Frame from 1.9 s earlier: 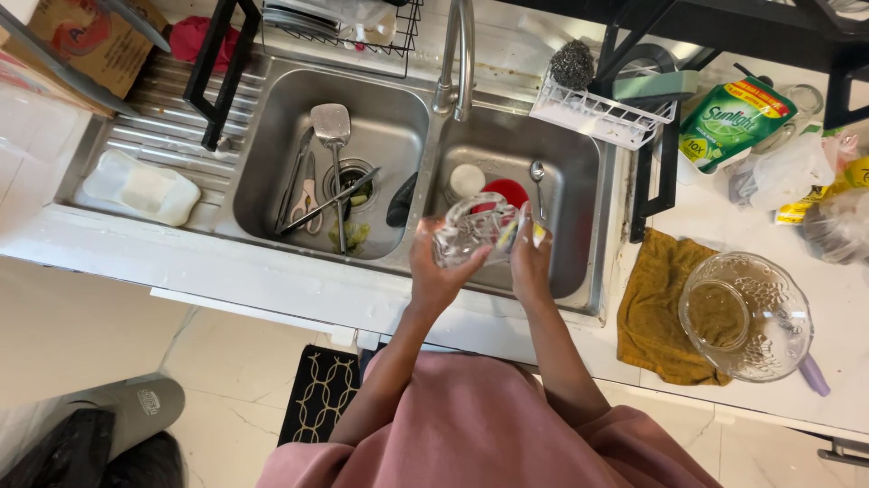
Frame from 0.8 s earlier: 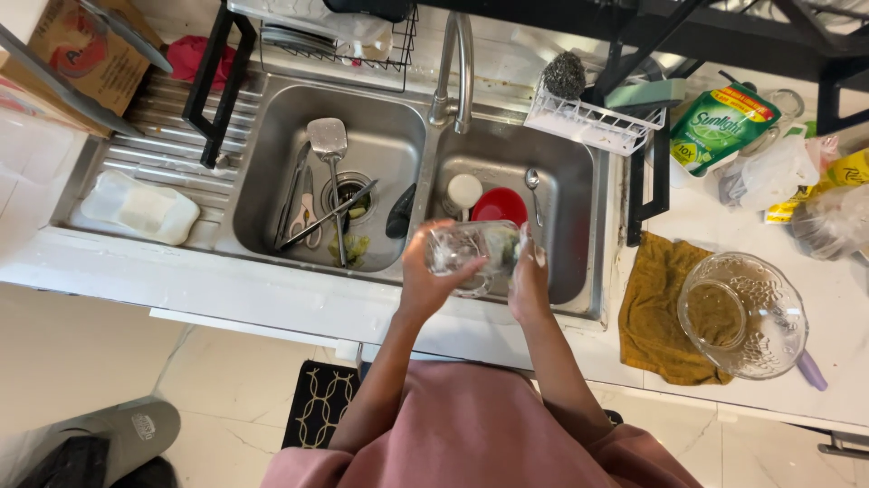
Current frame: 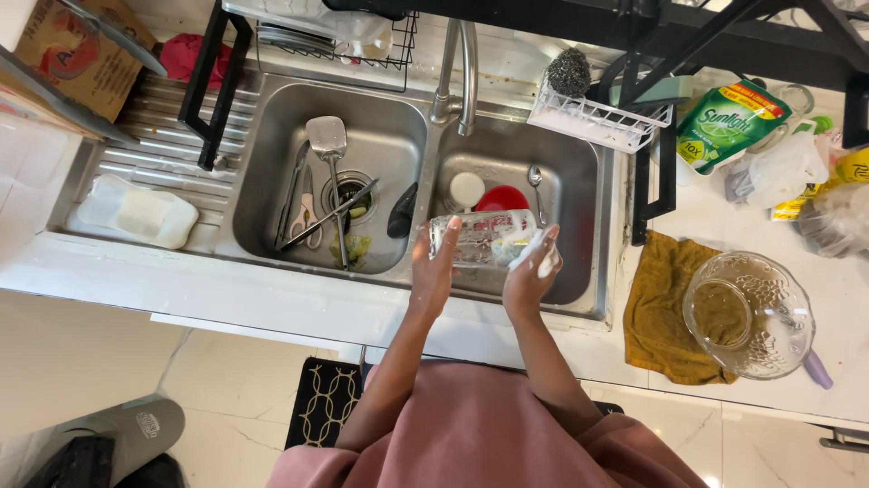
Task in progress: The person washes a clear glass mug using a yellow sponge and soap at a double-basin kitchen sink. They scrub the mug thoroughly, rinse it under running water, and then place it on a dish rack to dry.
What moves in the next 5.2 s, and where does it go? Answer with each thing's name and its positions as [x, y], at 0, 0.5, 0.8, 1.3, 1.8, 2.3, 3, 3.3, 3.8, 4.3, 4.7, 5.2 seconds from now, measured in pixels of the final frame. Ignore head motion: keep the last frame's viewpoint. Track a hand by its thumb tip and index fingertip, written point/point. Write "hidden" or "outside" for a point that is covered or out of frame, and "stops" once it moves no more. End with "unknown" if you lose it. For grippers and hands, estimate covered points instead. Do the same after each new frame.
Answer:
clear glass mug: [481, 240] [466, 245] [468, 255] [465, 252] [451, 260] [450, 248] [465, 269] [463, 272] [446, 275] [367, 284] [303, 252] [166, 280]
yellow sponge: [524, 247] [510, 255] [506, 261] [515, 251] [491, 266] [474, 269] [470, 264] [467, 271] [447, 263] [398, 264] [328, 225] [284, 263]
left hand: [459, 227]/[440, 222] [453, 234]/[438, 226] [451, 239]/[438, 227] [455, 258]/[431, 232] [450, 278]/[430, 229] [404, 215]/[431, 211] [418, 234]/[447, 221] [422, 243]/[446, 223] [409, 239]/[417, 232] [312, 239]/[330, 236] [266, 233]/[274, 224] [127, 261]/[124, 245]
right hand: [554, 234]/[529, 238] [550, 242]/[524, 238] [509, 258]/[498, 256] [526, 237]/[509, 248] [514, 246]/[495, 243] [490, 271]/[479, 267] [521, 284]/[490, 279] [480, 278]/[465, 257] [448, 286]/[444, 274] [388, 268]/[379, 255] [315, 270]/[316, 245] [188, 263]/[178, 261]

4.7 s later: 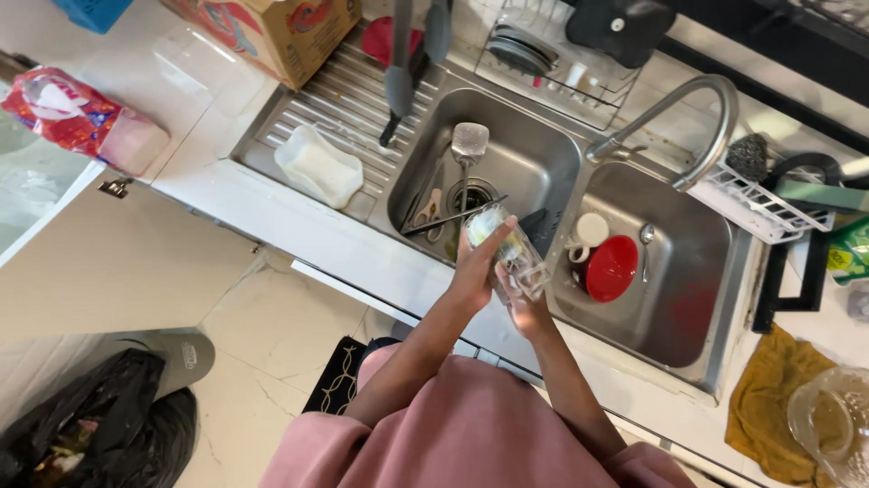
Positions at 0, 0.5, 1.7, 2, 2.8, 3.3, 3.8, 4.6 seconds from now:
clear glass mug: [509, 252] [405, 239] [423, 236] [519, 261] [576, 278] [607, 260] [629, 256] [618, 235]
yellow sponge: [494, 233] [453, 255] [333, 166] stops
small chrome faucet lever: [630, 150] [630, 150] [630, 150] [664, 153] [691, 155] stops
left hand: [503, 226]/[495, 219] [389, 212]/[374, 197] [394, 214]/[417, 204] [496, 235]/[509, 234] [560, 248]/[568, 250] [598, 221]/[621, 238] [618, 221]/[637, 234] [587, 207]/[618, 212]
right hand: [506, 271]/[508, 249] [436, 231]/[418, 226] [536, 205]/[534, 198] [673, 159]/[685, 151] [612, 212]/[601, 213] [632, 203]/[622, 212] [659, 203]/[648, 214] [650, 193]/[644, 207]

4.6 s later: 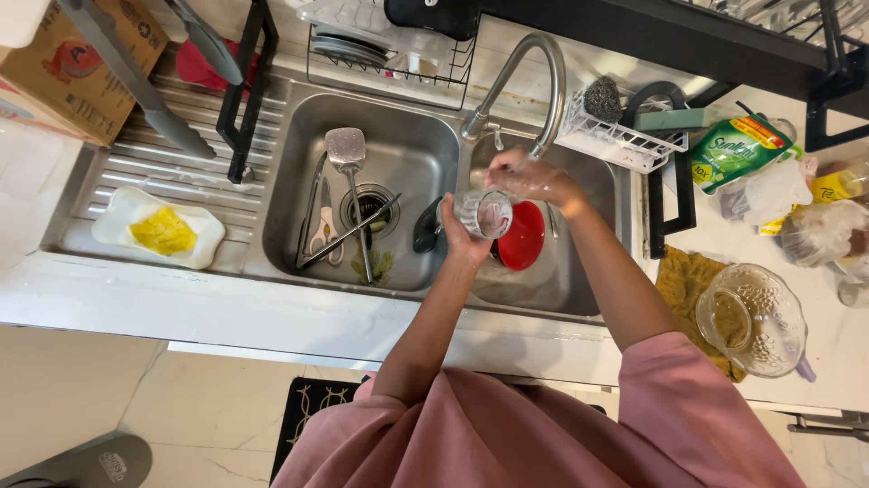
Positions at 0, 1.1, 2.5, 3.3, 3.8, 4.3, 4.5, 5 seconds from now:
clear glass mug: [483, 214] [478, 211] [476, 209] [487, 206] [492, 212] [499, 207] stops
left hand: [446, 196]/[478, 190] [445, 190]/[474, 186] [438, 199]/[477, 190] [450, 205]/[482, 194] [459, 204]/[501, 211] [470, 206]/[503, 236] [471, 203]/[490, 209] [477, 202]/[488, 203]
right hand: [484, 176]/[490, 186] [500, 173]/[491, 187] [490, 183]/[480, 192] [523, 186]/[516, 178] [506, 199]/[503, 200] [525, 196]/[528, 215] [532, 197]/[532, 216] [525, 199]/[532, 223]

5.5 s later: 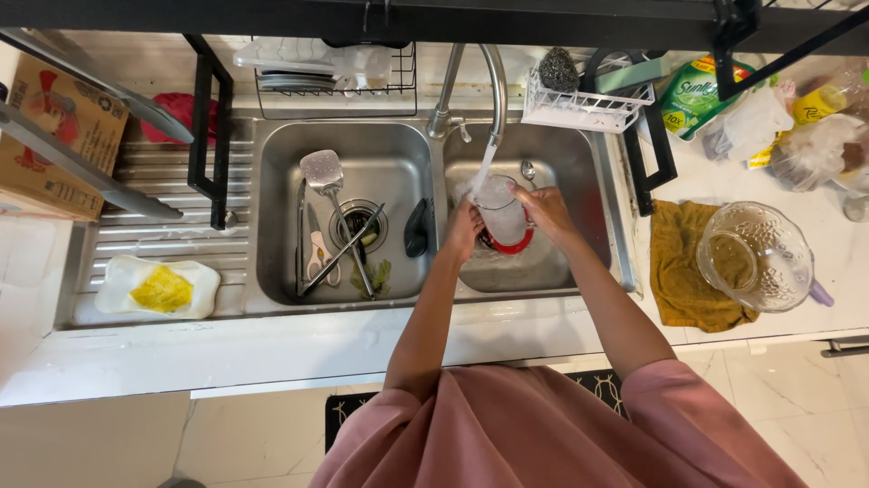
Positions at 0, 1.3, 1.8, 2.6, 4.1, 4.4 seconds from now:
clear glass mug: [501, 211] [532, 235] [457, 254] [472, 233] [479, 206] [479, 207]
left hand: [467, 196]/[481, 202] [512, 208]/[513, 204] [442, 218]/[442, 230] [474, 207]/[463, 216] [510, 214]/[470, 186] [509, 213]/[469, 186]
right hand: [512, 188]/[531, 215] [531, 201]/[549, 215] [456, 180]/[460, 194] [469, 166]/[466, 188] [521, 246]/[514, 242] [522, 249]/[513, 251]

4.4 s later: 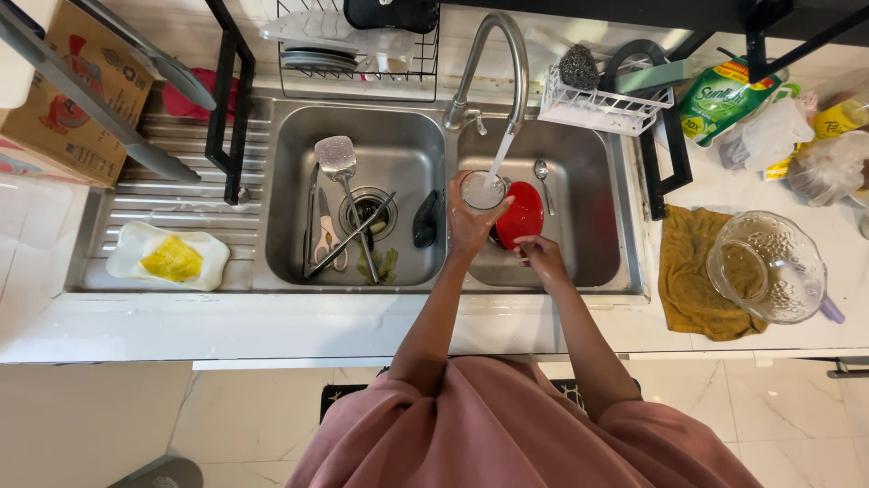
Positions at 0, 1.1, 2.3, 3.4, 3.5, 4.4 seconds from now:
clear glass mug: [482, 194] [465, 208] [478, 198] [482, 191] stops
left hand: [512, 202]/[473, 173] [462, 183]/[439, 177] [499, 188]/[464, 174] [509, 198]/[469, 168] stops

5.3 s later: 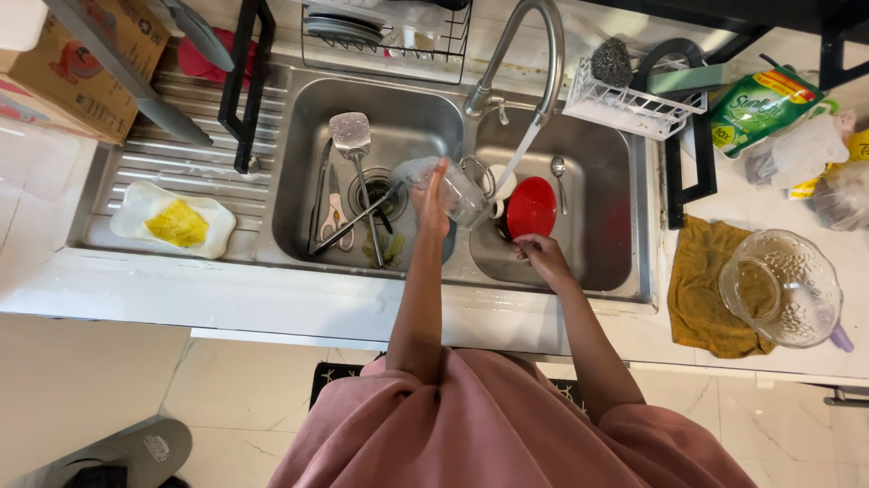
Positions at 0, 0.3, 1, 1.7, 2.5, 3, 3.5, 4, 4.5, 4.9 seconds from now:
clear glass mug: [455, 194] [445, 195] [471, 195] [471, 183] [486, 184] [492, 180] [498, 171] [499, 175] [507, 172] [507, 172]
left hand: [445, 165]/[436, 161] [417, 165]/[438, 172] [461, 163]/[463, 171] [434, 153]/[470, 159] [490, 168]/[473, 160] [512, 184]/[491, 161] [521, 191]/[491, 147] [521, 190]/[493, 150] stops
right hand: [522, 239]/[514, 240] [507, 191]/[499, 191] [487, 148]/[478, 155] [487, 143]/[478, 155] [497, 130]/[491, 134] [511, 145]/[508, 154] [534, 183]/[531, 176] [529, 242]/[522, 240] [521, 250]/[518, 248] [519, 252]/[516, 248]

